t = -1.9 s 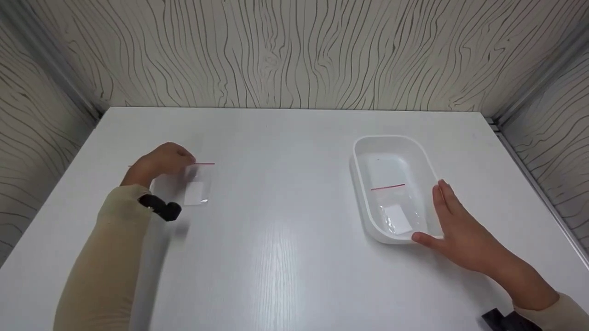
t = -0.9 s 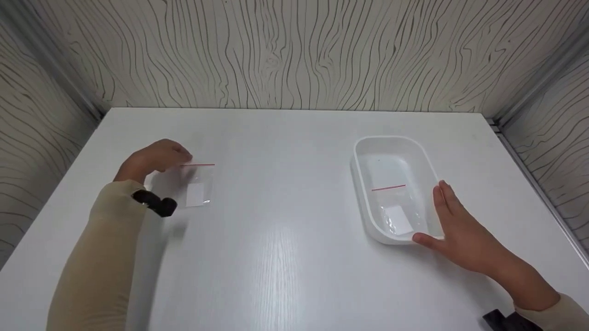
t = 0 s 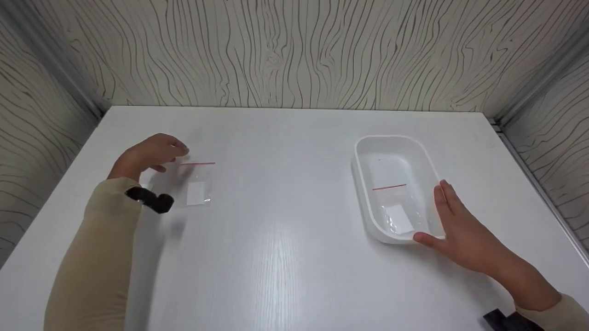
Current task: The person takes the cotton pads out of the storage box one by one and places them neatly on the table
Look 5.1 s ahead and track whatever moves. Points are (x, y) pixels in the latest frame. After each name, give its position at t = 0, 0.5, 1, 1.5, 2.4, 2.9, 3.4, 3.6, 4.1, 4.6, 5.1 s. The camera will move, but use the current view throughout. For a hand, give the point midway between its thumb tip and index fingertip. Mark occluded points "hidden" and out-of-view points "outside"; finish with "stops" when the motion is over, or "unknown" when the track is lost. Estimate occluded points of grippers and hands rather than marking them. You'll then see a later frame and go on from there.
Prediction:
left hand: (193, 160) (193, 155) (204, 150) (215, 148) (225, 152) (231, 153) (238, 152) (241, 151) (250, 150) (261, 149) (270, 150)

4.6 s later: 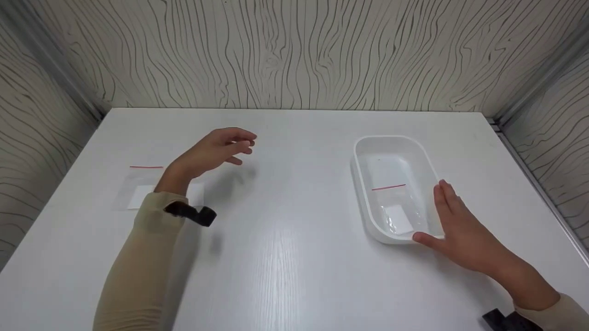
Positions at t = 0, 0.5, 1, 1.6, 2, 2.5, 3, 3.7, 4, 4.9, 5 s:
left hand: (260, 150) (269, 151) (281, 151) (292, 149) (301, 149) (314, 149) (324, 149) (344, 145) (352, 144) (370, 133) unknown

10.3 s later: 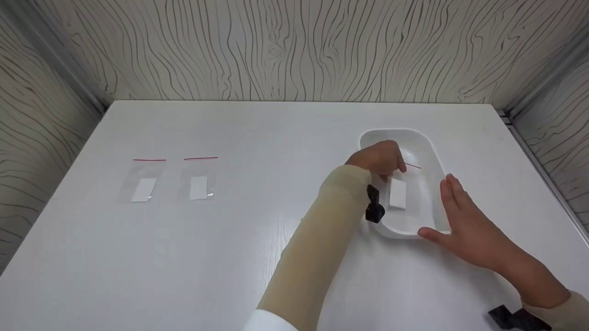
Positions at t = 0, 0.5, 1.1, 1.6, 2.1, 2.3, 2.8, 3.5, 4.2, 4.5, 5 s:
cotton pad in clear zip bag: (399, 188) (402, 186) (400, 185) (400, 184) (404, 180) (407, 178) (409, 174) (411, 170) (410, 165) (405, 163) (397, 160)
left hand: (403, 181) (407, 177) (406, 176) (406, 174) (408, 170) (410, 168) (411, 164) (413, 159) (411, 156) (406, 155) (398, 151)

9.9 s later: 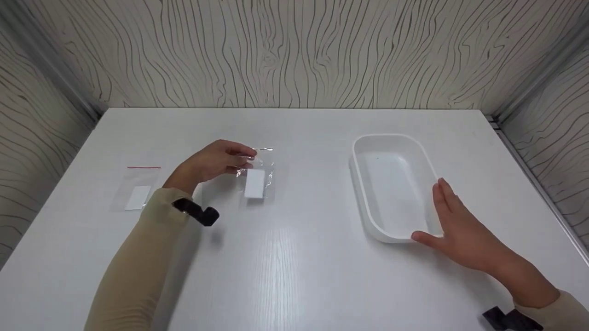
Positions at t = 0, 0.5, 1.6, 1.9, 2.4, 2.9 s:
cotton pad in clear zip bag: (256, 176) (244, 179) (243, 185) stops

